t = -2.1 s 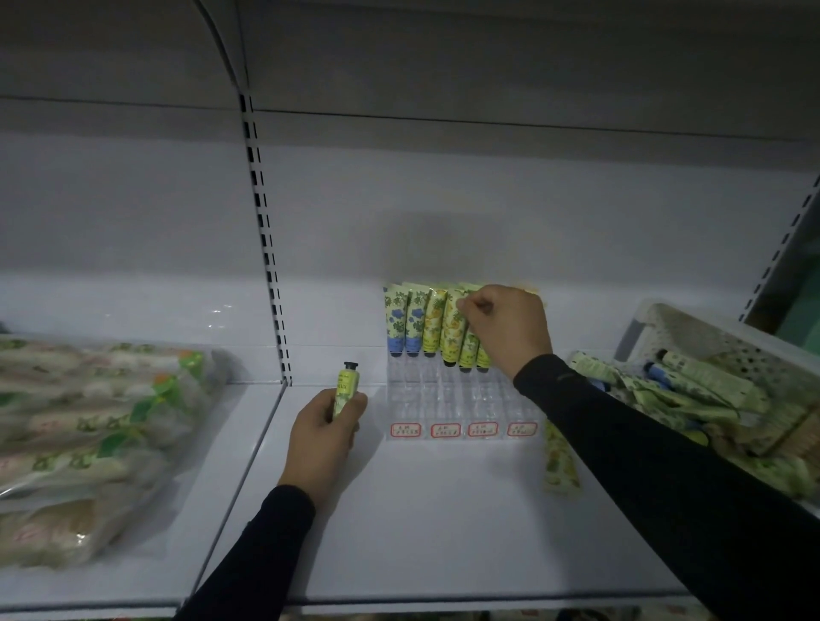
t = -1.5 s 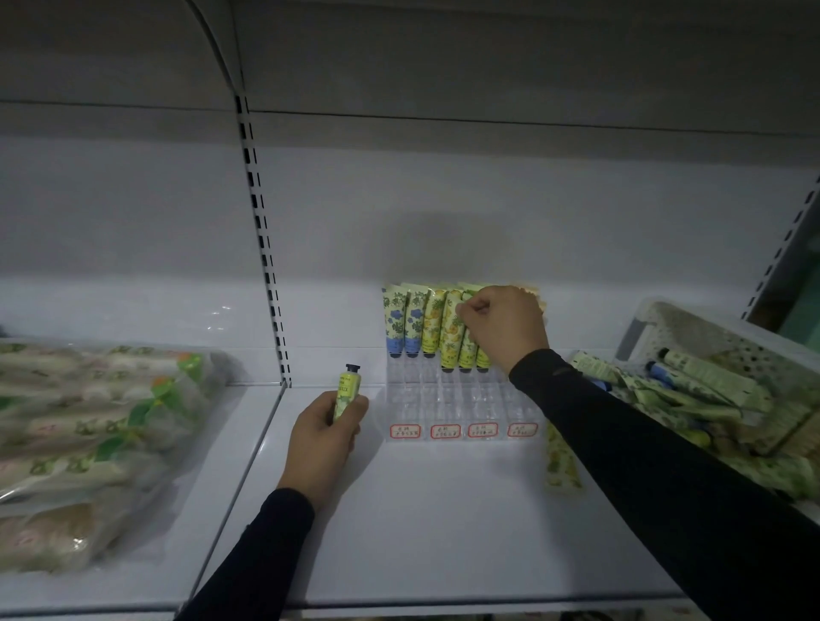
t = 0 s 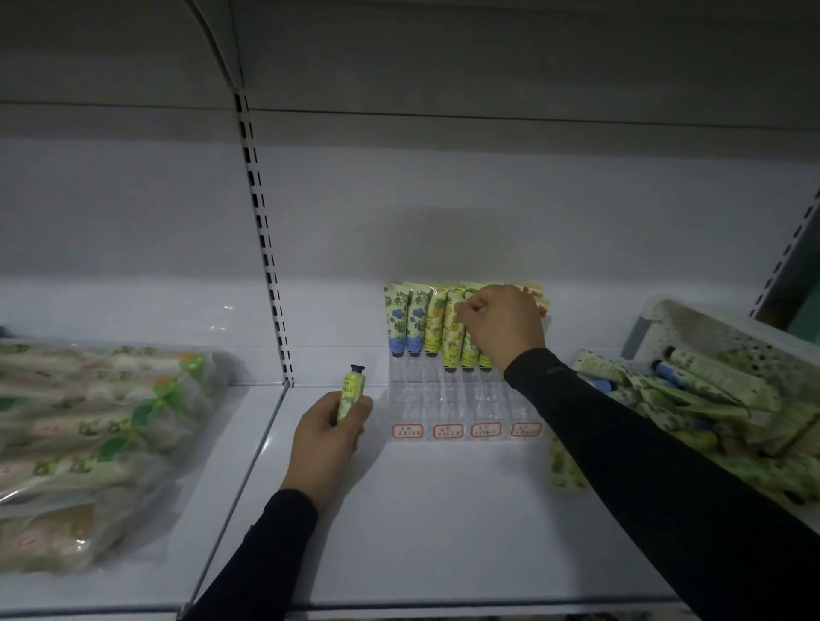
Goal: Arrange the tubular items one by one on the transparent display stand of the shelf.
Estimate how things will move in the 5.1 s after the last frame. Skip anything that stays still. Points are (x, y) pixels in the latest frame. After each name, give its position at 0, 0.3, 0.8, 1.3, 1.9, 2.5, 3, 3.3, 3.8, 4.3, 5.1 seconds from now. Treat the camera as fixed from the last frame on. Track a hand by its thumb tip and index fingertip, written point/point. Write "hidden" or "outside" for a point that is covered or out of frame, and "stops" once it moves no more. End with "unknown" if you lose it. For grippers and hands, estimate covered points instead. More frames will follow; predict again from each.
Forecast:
green floral cream tube: (350, 393) (349, 395) (366, 393) (421, 387) (429, 375) (495, 374) (500, 336) (498, 346) stops
left hand: (365, 398)/(358, 424) (364, 397)/(357, 423) (378, 407)/(366, 397) (430, 407)/(423, 371) (414, 370)/(424, 379) (417, 394)/(417, 400) (395, 445)/(366, 436) (393, 445)/(365, 433) stops
right hand: (462, 301)/(471, 322) (461, 301)/(474, 322) (444, 328)/(449, 348) (443, 357)/(440, 373) (443, 416)/(447, 390) (501, 344)/(502, 339) (517, 310)/(511, 314) (509, 320)/(506, 333) (507, 318)/(505, 329) (504, 314)/(515, 338) (503, 310)/(517, 336)

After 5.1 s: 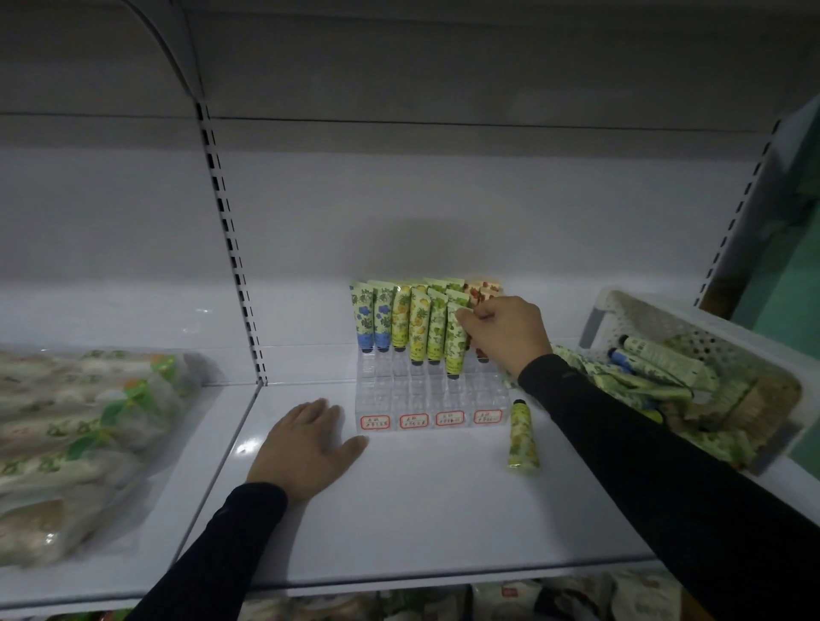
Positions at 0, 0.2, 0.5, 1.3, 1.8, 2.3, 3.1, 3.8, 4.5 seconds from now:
green floral cream tube: hidden hidden hidden hidden hidden hidden (603, 401) (603, 404) (609, 343)
left hand: (363, 437)/(337, 421) (362, 436)/(337, 421) (363, 436)/(339, 416) (362, 436)/(337, 426) (344, 414)/(332, 399) (571, 445)/(551, 408) (614, 424)/(583, 397) (611, 455)/(593, 432) (568, 387)/(547, 397)
right hand: (461, 304)/(477, 328) (465, 307)/(476, 333) (462, 310)/(478, 332) (460, 310)/(473, 335) (498, 315)/(500, 332) (603, 385)/(606, 367) (616, 411)/(593, 384) (623, 408)/(590, 387) (607, 346)/(599, 328)

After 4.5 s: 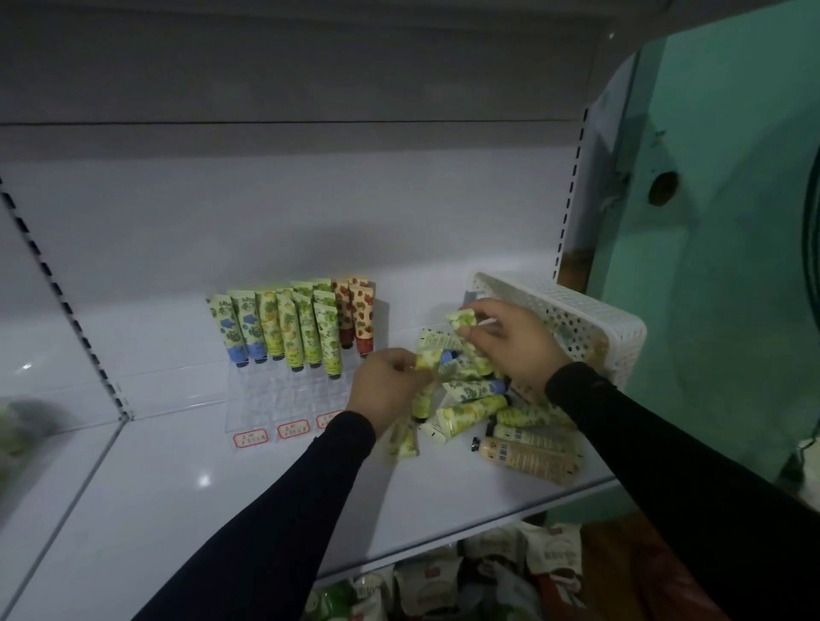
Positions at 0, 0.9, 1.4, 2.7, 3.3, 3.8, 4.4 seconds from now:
green floral cream tube: (464, 323) (320, 360) (306, 333) (297, 345) (298, 345) (297, 345) (285, 354)
yellow floral cream tube: (424, 384) (285, 386) (197, 415) (192, 428) (192, 426) (196, 426) (202, 428)
left hand: (434, 370)/(412, 383) (319, 384)/(314, 372) (213, 398)/(214, 409) (216, 416)/(208, 427) (217, 417)/(208, 429) (218, 417)/(212, 430) (218, 425)/(218, 418)
right hand: (461, 326)/(455, 310) (336, 331)/(335, 339) (326, 303)/(335, 306) (307, 312)/(321, 331) (309, 313)/(323, 330) (309, 313)/(327, 337) (298, 308)/(315, 331)

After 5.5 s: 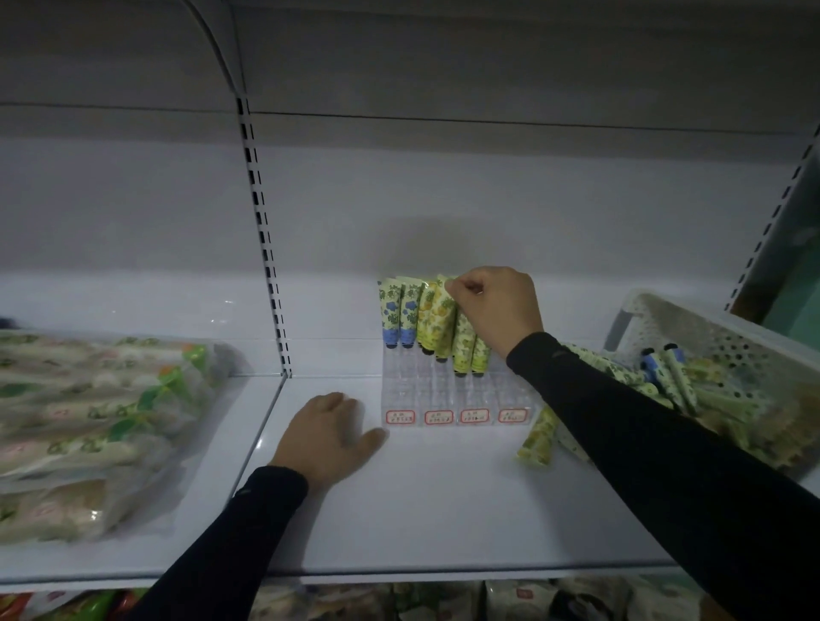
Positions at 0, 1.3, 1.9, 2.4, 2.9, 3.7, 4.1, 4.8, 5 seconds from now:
yellow floral cream tube: (538, 438) (538, 438) (538, 438) (538, 438) (538, 438) (557, 431) (548, 440) (462, 427) (451, 431)
orange patterned cream tube: hidden hidden hidden hidden hidden (695, 507) (649, 483) (528, 452) (529, 420)
green floral cream tube: hidden hidden hidden hidden hidden (629, 449) (626, 446) (559, 437) (539, 434)
left hand: (383, 427)/(351, 427) (384, 432)/(354, 418) (386, 432)/(355, 420) (385, 433)/(359, 408) (379, 421)/(355, 403) (566, 447)/(555, 415) (539, 456)/(537, 421) (474, 437)/(474, 422) (478, 430)/(470, 430)
right hand: (451, 278)/(455, 297) (434, 289)/(448, 307) (436, 290)/(452, 301) (436, 291)/(450, 304) (480, 275)/(486, 286) (650, 468)/(653, 446) (645, 494)/(679, 488) (524, 459)/(515, 425) (514, 420)/(506, 400)

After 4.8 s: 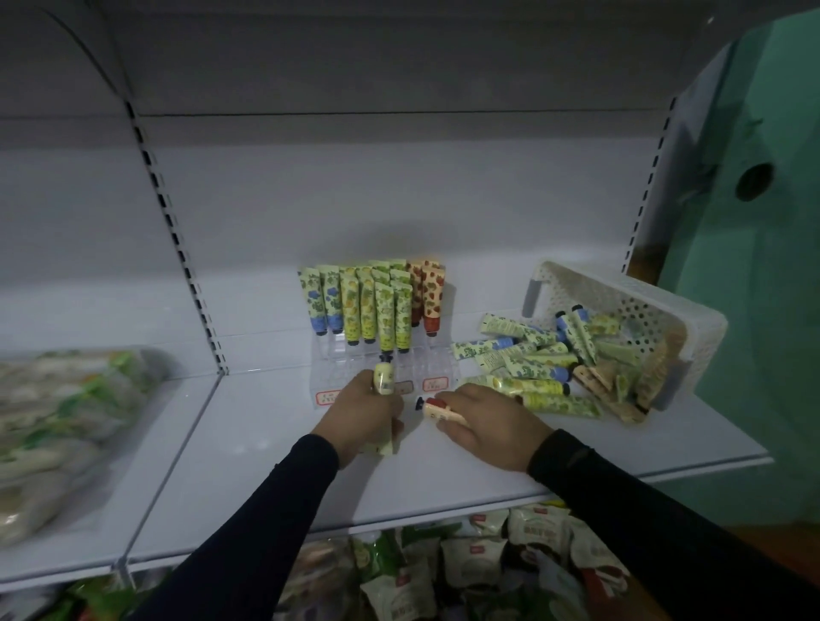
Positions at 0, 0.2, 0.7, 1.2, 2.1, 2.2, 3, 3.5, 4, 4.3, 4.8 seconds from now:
yellow floral cream tube: (383, 398) (372, 402) (379, 399) (359, 392) (263, 389) (265, 390) stops
orange patterned cream tube: (445, 414) (440, 384) (414, 375) (446, 362) (442, 305) (440, 299) (416, 296) stops
green floral cream tube: (468, 396) (450, 396) (405, 395) (382, 396) (287, 386) (288, 388) stops
left hand: (395, 406)/(394, 392) (397, 399)/(389, 400) (411, 392)/(412, 383) (388, 397)/(387, 385) (297, 388)/(289, 384) (297, 388)/(290, 383) stops
right hand: (439, 419)/(434, 392) (425, 385)/(421, 369) (405, 344)/(390, 353) (447, 366)/(433, 351) (457, 273)/(457, 294) (449, 267)/(447, 288) (423, 269)/(423, 284) (424, 270)/(428, 286) (418, 269)/(436, 289) (414, 268)/(432, 289) (415, 265)/(424, 285)

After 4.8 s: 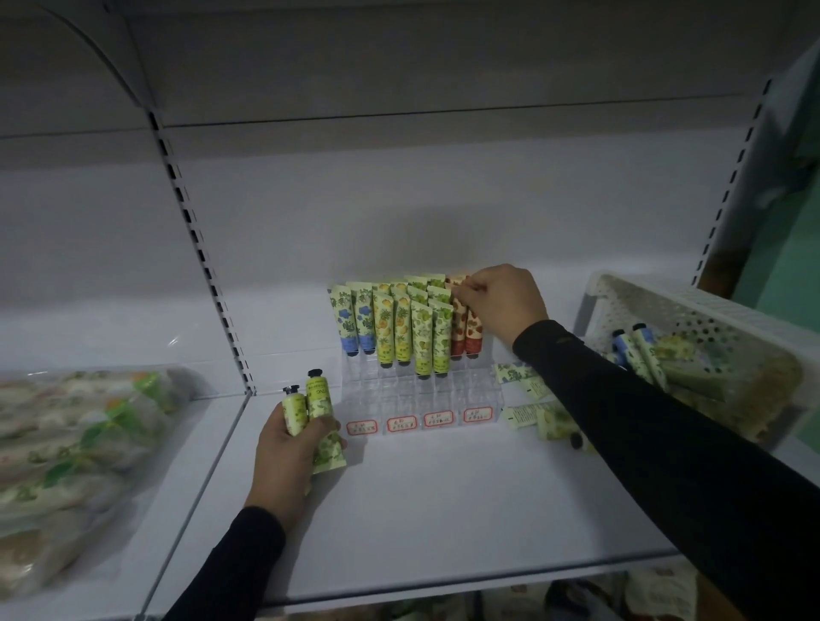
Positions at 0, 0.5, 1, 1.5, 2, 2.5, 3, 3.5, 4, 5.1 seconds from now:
yellow floral cream tube: (297, 416) (339, 412) (401, 414) (391, 396) (333, 399) (309, 409) stops
green floral cream tube: (323, 420) (366, 410) (449, 396) (455, 423) (478, 364) (449, 345) (443, 355) stops
left hand: (330, 421)/(325, 416) (379, 413)/(372, 405) (447, 424)/(437, 413) (427, 393)/(423, 401) (355, 392)/(358, 409) (331, 400)/(333, 415) (331, 403)/(333, 421) (331, 402)/(334, 420) (330, 403)/(337, 417) (328, 400)/(330, 412)
right hand: (455, 282)/(465, 303) (461, 315)/(459, 333) (466, 362)/(465, 367) (447, 404)/(443, 395) (479, 328)/(479, 327) (462, 314)/(460, 322) (453, 325)/(451, 333) (454, 322)/(456, 341) (446, 319)/(453, 339) (465, 309)/(476, 341)

